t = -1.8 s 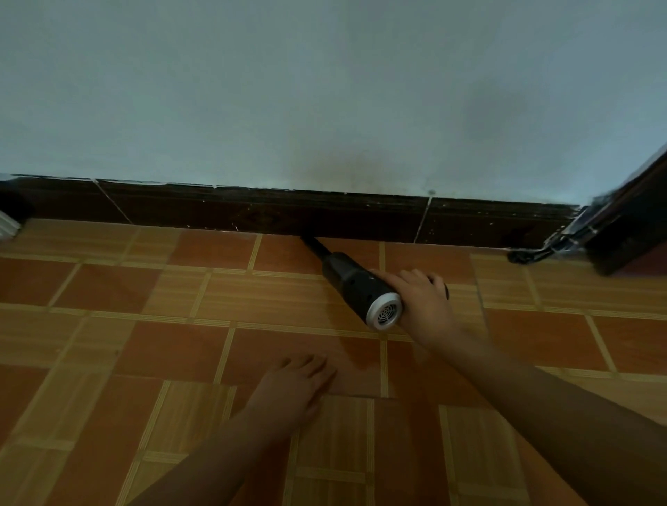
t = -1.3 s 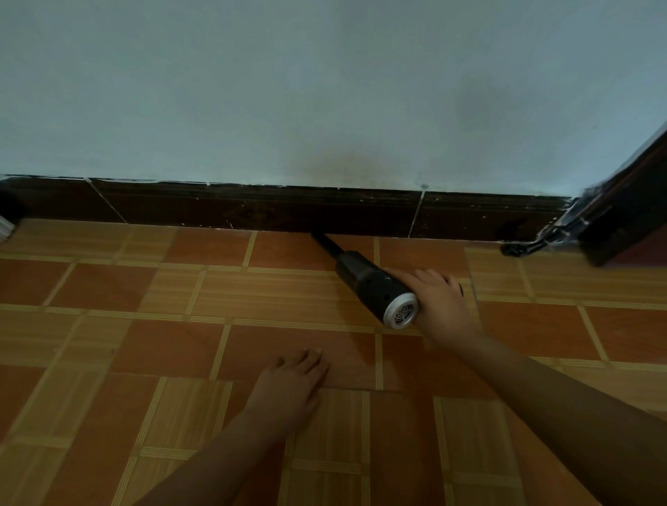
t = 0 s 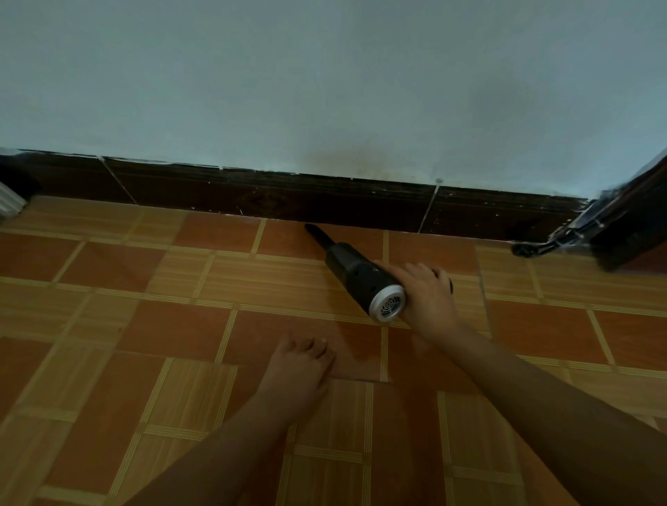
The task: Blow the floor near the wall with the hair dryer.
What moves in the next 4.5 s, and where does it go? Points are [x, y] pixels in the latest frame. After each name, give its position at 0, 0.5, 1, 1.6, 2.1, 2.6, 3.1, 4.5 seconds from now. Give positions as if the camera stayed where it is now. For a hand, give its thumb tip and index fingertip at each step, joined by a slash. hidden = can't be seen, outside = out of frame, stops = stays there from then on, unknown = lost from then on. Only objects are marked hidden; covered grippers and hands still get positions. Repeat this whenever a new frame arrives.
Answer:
black handheld blower with narrow nozzle: [366, 282] [401, 288] [449, 301] [409, 295] [383, 286] [440, 300] [479, 308] [571, 325]
left hand: [332, 366]/[337, 338] [331, 368]/[340, 338] [331, 369]/[340, 337] [330, 367]/[339, 337] [329, 368]/[338, 336] [318, 406]/[328, 369] [321, 391]/[327, 359] [422, 379]/[432, 350]
right hand: [386, 296]/[379, 255] [418, 307]/[415, 265] [467, 324]/[464, 282] [422, 311]/[425, 274] [402, 303]/[399, 263] [457, 320]/[456, 279] [496, 332]/[500, 288] [590, 351]/[600, 314]

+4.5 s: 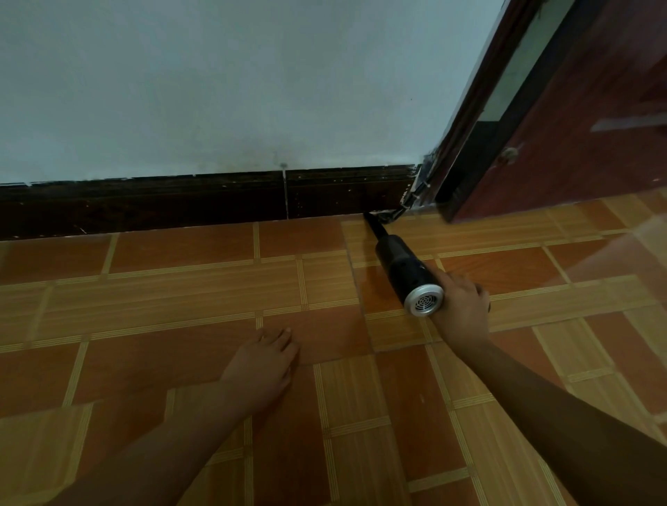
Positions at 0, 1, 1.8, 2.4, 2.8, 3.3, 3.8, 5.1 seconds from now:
black handheld blower with narrow nozzle: [409, 275] [365, 281] [311, 288] [367, 286] [395, 287] [363, 293] [283, 294] [170, 292]
left hand: [295, 358]/[304, 328] [291, 362]/[302, 329] [291, 362]/[301, 326] [289, 360]/[302, 329] [290, 359]/[302, 328] [262, 362]/[273, 328] [203, 374]/[208, 334] [188, 381]/[199, 342]
right hand: [424, 294]/[427, 261] [383, 300]/[381, 263] [330, 300]/[327, 270] [386, 306]/[382, 270] [415, 309]/[414, 273] [383, 315]/[379, 276] [303, 307]/[297, 273] [198, 302]/[183, 264]

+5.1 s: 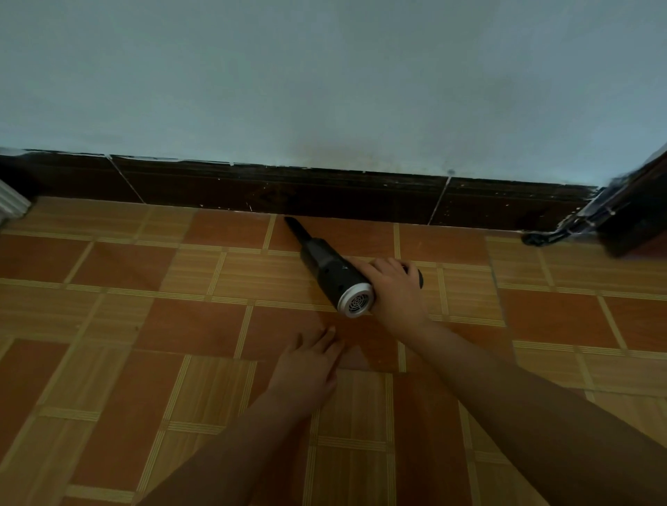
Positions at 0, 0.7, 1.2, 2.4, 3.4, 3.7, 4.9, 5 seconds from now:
black handheld blower with narrow nozzle: [336, 278] [411, 287] [457, 294] [567, 310] outside outside outside outside
left hand: [339, 364]/[347, 330] [340, 363]/[348, 331] [345, 361]/[349, 329] [422, 389]/[438, 362] [603, 391]/[619, 376] outside outside outside
right hand: [358, 292]/[351, 254] [429, 305]/[428, 271] [476, 315]/[477, 275] [587, 334]/[594, 296] outside outside unknown

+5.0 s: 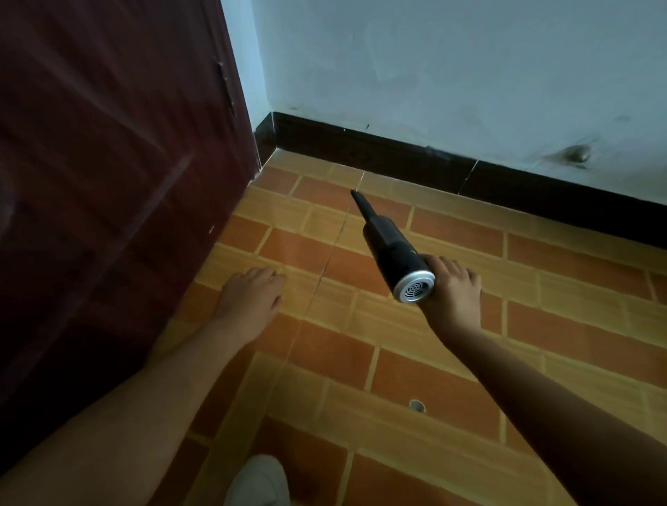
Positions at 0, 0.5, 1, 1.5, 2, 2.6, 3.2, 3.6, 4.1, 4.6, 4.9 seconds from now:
black handheld blower with narrow nozzle: [397, 261] [321, 198] [341, 194] [320, 173] [323, 166] [323, 169] [323, 172] [327, 169] [325, 167] [321, 176] [321, 180]
left hand: [284, 291]/[286, 277] [278, 230]/[281, 216] [293, 229]/[296, 215] [283, 230]/[277, 210] stops
right hand: [415, 284]/[419, 262] [333, 213]/[337, 196] [351, 207]/[353, 192] [313, 188]/[323, 182] [311, 174]/[315, 178] [309, 173]/[309, 182] [309, 181]/[311, 187] [314, 176]/[315, 183] [311, 173]/[312, 180] [308, 185]/[308, 192] [308, 190]/[308, 197]

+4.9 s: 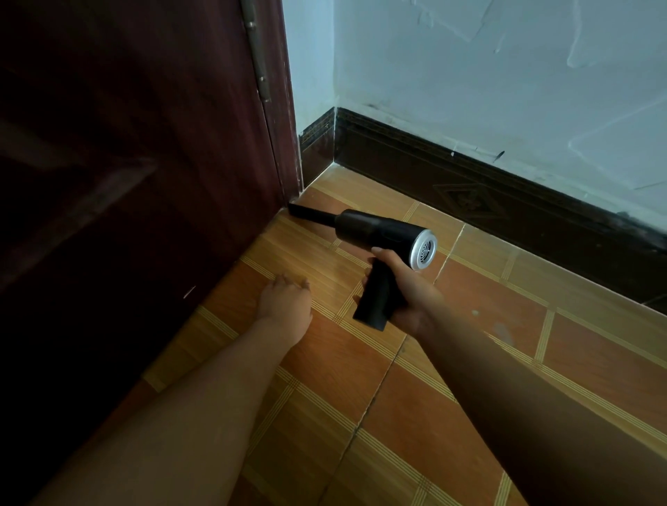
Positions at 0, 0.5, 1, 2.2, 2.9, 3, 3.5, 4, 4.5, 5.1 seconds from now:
black handheld blower with narrow nozzle: [394, 238] [385, 247] [423, 239] [462, 230] [380, 233] [377, 233] [392, 240] [436, 262] [459, 276] [412, 254]
left hand: [311, 304]/[307, 269] [309, 305]/[308, 268] [320, 305]/[320, 261] [358, 321]/[363, 277] [349, 323]/[349, 285] [349, 323]/[349, 285] [349, 321]/[348, 286] [347, 329]/[348, 288] stops
right hand: [367, 256]/[363, 260] [362, 270]/[357, 275] [395, 260]/[389, 263] [448, 264]/[453, 267] [394, 256]/[398, 224] [392, 255]/[395, 221] [408, 262]/[412, 230] [451, 291]/[455, 255] [474, 306]/[478, 266] [428, 281]/[431, 245]

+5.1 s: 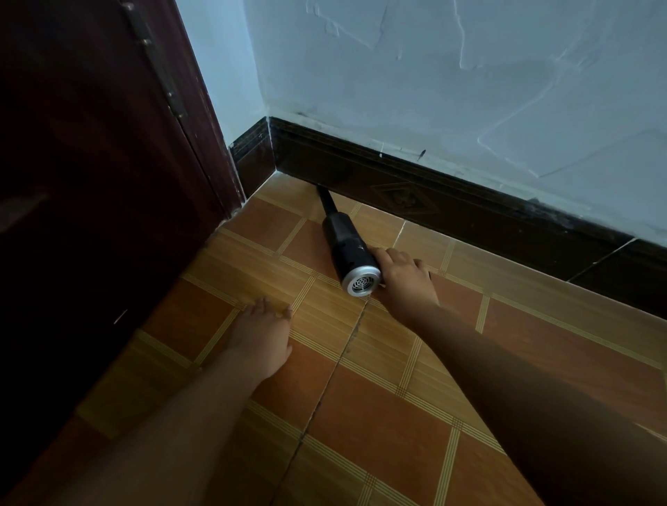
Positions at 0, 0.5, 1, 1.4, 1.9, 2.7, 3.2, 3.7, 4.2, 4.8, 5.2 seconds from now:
black handheld blower with narrow nozzle: [350, 256] [360, 261] [418, 287] [473, 312] [507, 321] [591, 367] [547, 350] [488, 343] [462, 325] [432, 299] [452, 307]
left hand: [293, 335]/[292, 294] [295, 336]/[293, 295] [314, 334]/[310, 285] [379, 357]/[390, 313] [399, 402]/[418, 354] [431, 419]/[452, 368] [427, 434]/[446, 387] [430, 411]/[426, 376] [420, 423]/[417, 388] [420, 419]/[421, 387] [418, 421]/[423, 389]
right hand: [367, 281]/[367, 245] [377, 285]/[377, 247] [436, 315]/[436, 273] [495, 344]/[494, 300] [530, 357]/[529, 318] [622, 412]/[616, 358] [572, 390]/[570, 343] [513, 373]/[509, 331] [483, 355]/[484, 321] [452, 322]/[451, 286] [473, 331]/[471, 294]

